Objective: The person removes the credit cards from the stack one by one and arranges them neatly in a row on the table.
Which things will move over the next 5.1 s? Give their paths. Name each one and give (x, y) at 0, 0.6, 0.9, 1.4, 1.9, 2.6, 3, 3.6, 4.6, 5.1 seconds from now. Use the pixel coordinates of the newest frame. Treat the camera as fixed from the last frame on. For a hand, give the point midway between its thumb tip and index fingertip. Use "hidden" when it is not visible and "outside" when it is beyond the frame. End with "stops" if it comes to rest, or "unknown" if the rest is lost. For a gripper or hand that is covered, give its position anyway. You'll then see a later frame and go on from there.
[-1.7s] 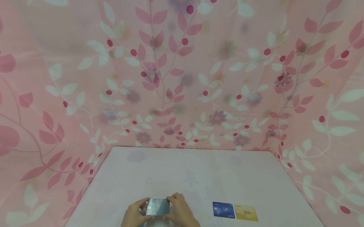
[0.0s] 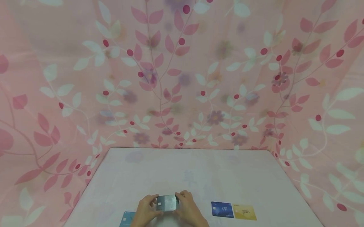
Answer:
black credit card: (167, 202) (174, 201) (177, 200) (182, 200) (185, 201) (191, 202) (193, 203) (194, 204) (198, 204) (200, 205)
left hand: (160, 206) (167, 204) (169, 204) (174, 203) (177, 204) (183, 204) (186, 205) (187, 206) (191, 207) (193, 207)
right hand: (173, 205) (180, 203) (182, 203) (187, 203) (191, 204) (196, 204) (198, 205) (200, 206) (204, 207) (206, 207)

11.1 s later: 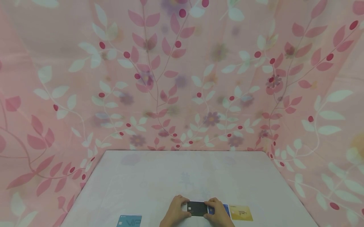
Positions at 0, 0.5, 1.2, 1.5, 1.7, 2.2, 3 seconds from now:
left hand: (189, 210) (189, 211) (189, 209) (187, 206) (182, 206) (168, 206) (145, 211)
right hand: (203, 211) (203, 211) (204, 208) (203, 207) (199, 207) (188, 206) (167, 210)

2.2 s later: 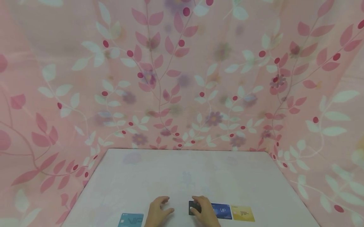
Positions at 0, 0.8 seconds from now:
left hand: (170, 205) (147, 209)
right hand: (190, 205) (169, 209)

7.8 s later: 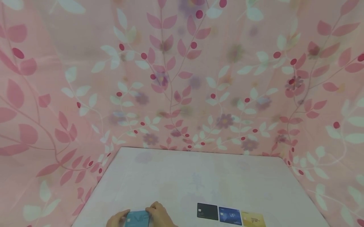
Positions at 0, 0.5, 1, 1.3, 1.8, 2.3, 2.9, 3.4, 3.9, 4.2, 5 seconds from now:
teal VIP credit card: (138, 219) (141, 217) (147, 214) (150, 212) (154, 210) (160, 207) (166, 205) (169, 204) (173, 205) (174, 205) (178, 205)
right hand: (142, 221) (146, 219) (151, 216) (155, 215) (160, 212) (165, 210) (171, 207) (175, 207) (177, 208) (179, 209) (182, 209)

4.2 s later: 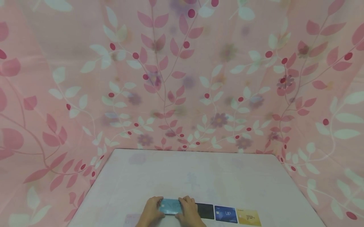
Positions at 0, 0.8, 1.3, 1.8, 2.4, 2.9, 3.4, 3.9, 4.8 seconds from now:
teal VIP credit card: (170, 206) (174, 206) (175, 206) (177, 207) (179, 207) (179, 207) stops
left hand: (162, 208) (166, 208) (167, 208) (169, 208) (171, 208) (171, 208) stops
right hand: (175, 209) (178, 210) (179, 210) (182, 210) (183, 210) stops

